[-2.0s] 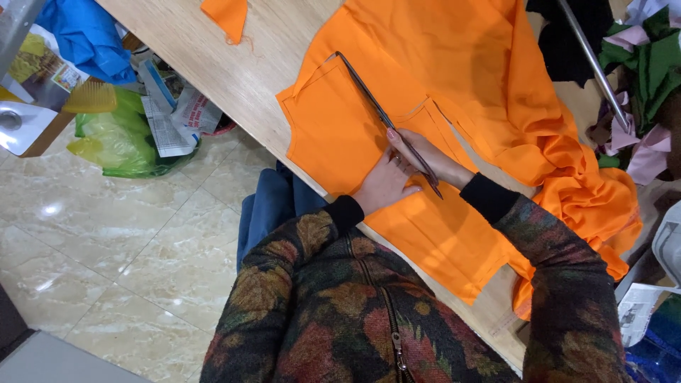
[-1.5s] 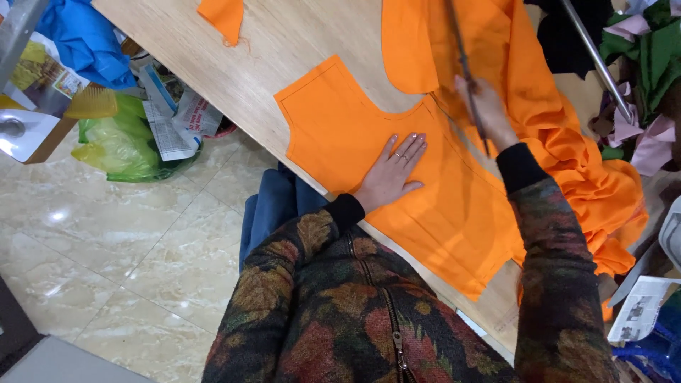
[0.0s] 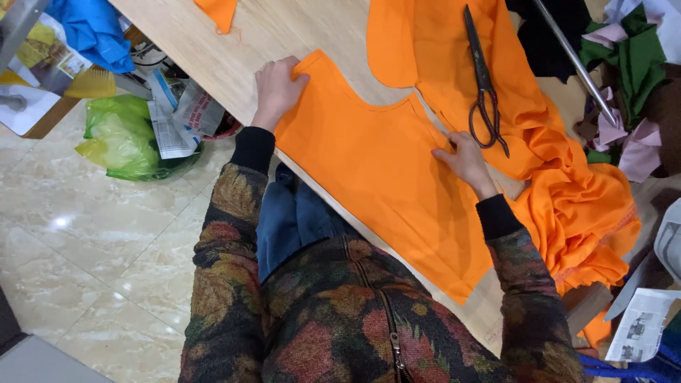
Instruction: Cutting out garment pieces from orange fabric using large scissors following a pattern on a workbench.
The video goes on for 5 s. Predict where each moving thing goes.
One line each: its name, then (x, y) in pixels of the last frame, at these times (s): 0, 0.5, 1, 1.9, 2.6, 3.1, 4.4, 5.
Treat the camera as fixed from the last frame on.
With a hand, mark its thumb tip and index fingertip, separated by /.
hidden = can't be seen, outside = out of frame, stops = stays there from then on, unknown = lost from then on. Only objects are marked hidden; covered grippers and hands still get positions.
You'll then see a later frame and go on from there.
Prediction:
large metal tailor's scissors: (483, 83) (483, 83) (483, 83) (511, 94) (544, 132) (490, 205) (475, 213) (476, 204)
cut orange bodice piece: (383, 176) (335, 103) (307, 41) (333, 84) (337, 82) stops
right hand: (433, 150)/(446, 150) (380, 59)/(388, 51) unknown

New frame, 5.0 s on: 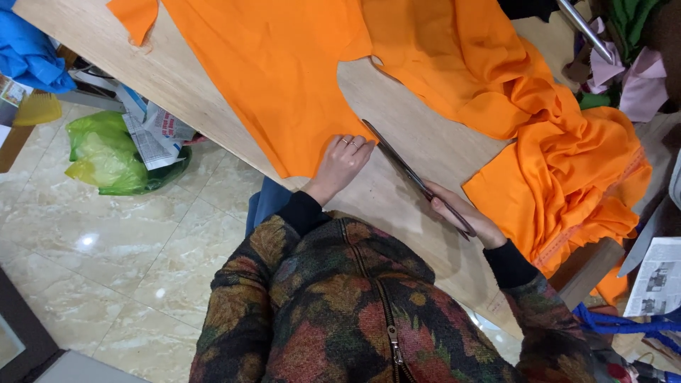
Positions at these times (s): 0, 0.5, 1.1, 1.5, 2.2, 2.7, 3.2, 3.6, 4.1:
large metal tailor's scissors: (415, 178) (418, 179) (418, 180) (415, 179) (401, 172) (401, 172) (387, 168) (378, 166) (367, 160)
left hand: (372, 143)/(368, 147) (374, 143)/(369, 147) (373, 143)/(369, 147) (372, 143)/(369, 148) (370, 145)/(371, 147) (368, 144)/(371, 145) (365, 148)/(367, 148) (361, 148)/(363, 149) (360, 150)/(361, 150)
right hand: (429, 196)/(413, 175) (422, 191)/(410, 175) (422, 192)/(413, 178) (422, 191)/(411, 179) (407, 181)/(396, 170) (404, 180)/(393, 175) (394, 179)/(385, 174) (390, 175)/(379, 176) (377, 173)/(370, 177)

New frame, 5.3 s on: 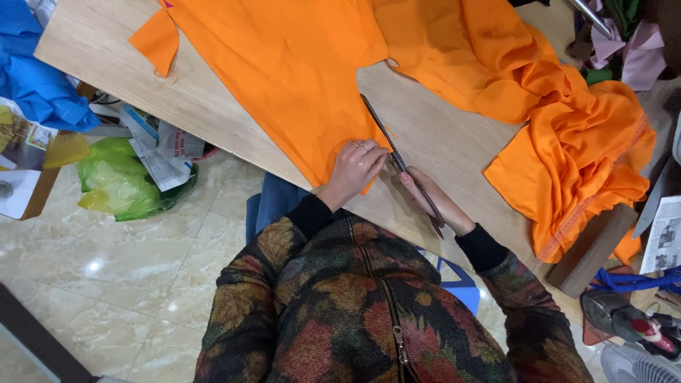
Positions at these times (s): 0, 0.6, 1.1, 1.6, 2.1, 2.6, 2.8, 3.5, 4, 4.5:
large metal tailor's scissors: (400, 163) (396, 162) (394, 164) (424, 160) (485, 165) stops
cut orange bodice piece: (293, 66) (291, 63) (289, 57) (277, 47) (273, 34) (268, 37) (266, 35) (317, 41) (340, 78) (330, 70)
left hand: (384, 153)/(386, 153) (383, 153)/(384, 153) (383, 153)/(384, 152) (384, 163)/(385, 159) (311, 143)/(314, 136) (240, 101)/(252, 84) (240, 85)/(256, 73) outside outside (324, 90)/(334, 65)
right hand: (400, 172)/(400, 186) (395, 171)/(395, 183) (392, 170)/(395, 187) (424, 170)/(412, 179) (468, 185)/(494, 175) (313, 185)/(313, 157) (305, 182)/(304, 158) (434, 170)/(434, 164) (473, 112)/(473, 104) (466, 175)/(490, 169)

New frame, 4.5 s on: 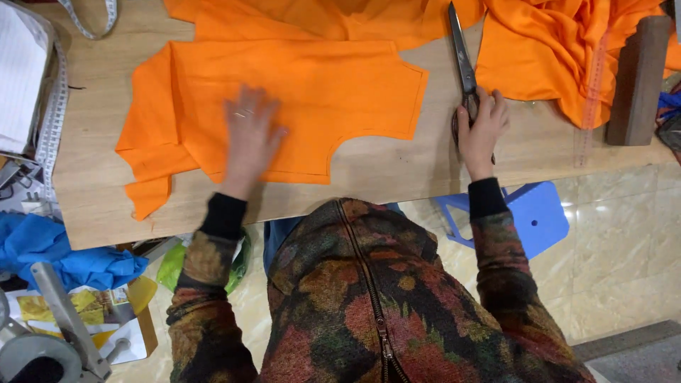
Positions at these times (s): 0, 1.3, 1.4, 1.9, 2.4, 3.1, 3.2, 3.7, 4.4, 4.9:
large metal tailor's scissors: (468, 87) (474, 82) stops
cut orange bodice piece: (277, 109) (282, 112) (285, 117) (306, 121) (302, 124) (306, 114) (306, 112) (311, 109) stops
left hand: (284, 127)/(278, 102) (308, 124)/(294, 99) (318, 125)/(301, 102) (369, 137)/(352, 108) (428, 156)/(429, 130) (325, 134)/(327, 111) (321, 134)/(323, 108) (322, 125)/(334, 102) (353, 110)/(364, 92) (359, 138)/(369, 96)
right hand: (460, 106)/(479, 85) (395, 105)/(389, 88) (407, 95)/(401, 75) (462, 97)/(478, 74) (470, 111)/(486, 90) (430, 133)/(443, 121) (425, 138)/(441, 126) (392, 151)/(410, 137) (392, 147)/(408, 130) (414, 116)/(432, 95)

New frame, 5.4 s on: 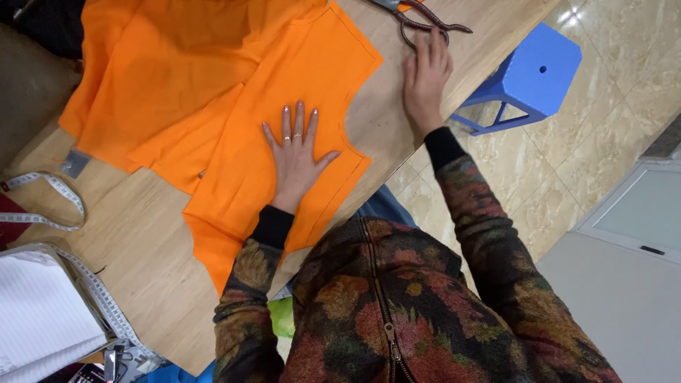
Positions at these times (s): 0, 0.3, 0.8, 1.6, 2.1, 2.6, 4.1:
cut orange bodice piece: (280, 147) (280, 147) (279, 156) (335, 141) (331, 138) (326, 139) (322, 156)
left hand: (340, 151)/(315, 110) (351, 198)/(340, 165) (319, 207)/(326, 199) (365, 118)/(365, 101) (362, 115)/(335, 78) (387, 148)/(364, 108) (247, 115)/(245, 112)
right hand: (410, 57)/(417, 31) (404, 46)/(407, 22) (362, 43)/(367, 30) (367, 10)/outside (421, 30)/(428, 6) (430, 37)/(434, 23) (395, 107)/(394, 107)

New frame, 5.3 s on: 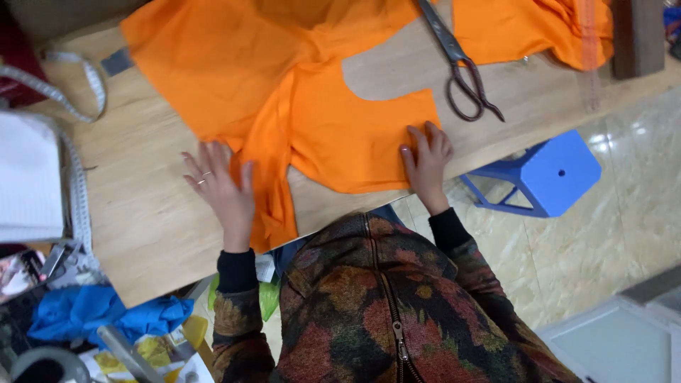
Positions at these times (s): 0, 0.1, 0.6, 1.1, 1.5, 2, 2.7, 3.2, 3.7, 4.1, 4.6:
left hand: (247, 164)/(210, 144) (200, 173)/(153, 168) (71, 222)/(38, 254) (29, 262)/outside (63, 282)/(2, 265) (62, 292)/(6, 266) (57, 292)/(13, 261) (57, 294)/(0, 264) (54, 295)/(5, 264) (57, 291)/(3, 265) (44, 273)/outside
right hand: (401, 146)/(408, 128) (404, 145)/(410, 128) (410, 144)/(412, 131) (412, 147)/(414, 134) (414, 143)/(417, 130) stops

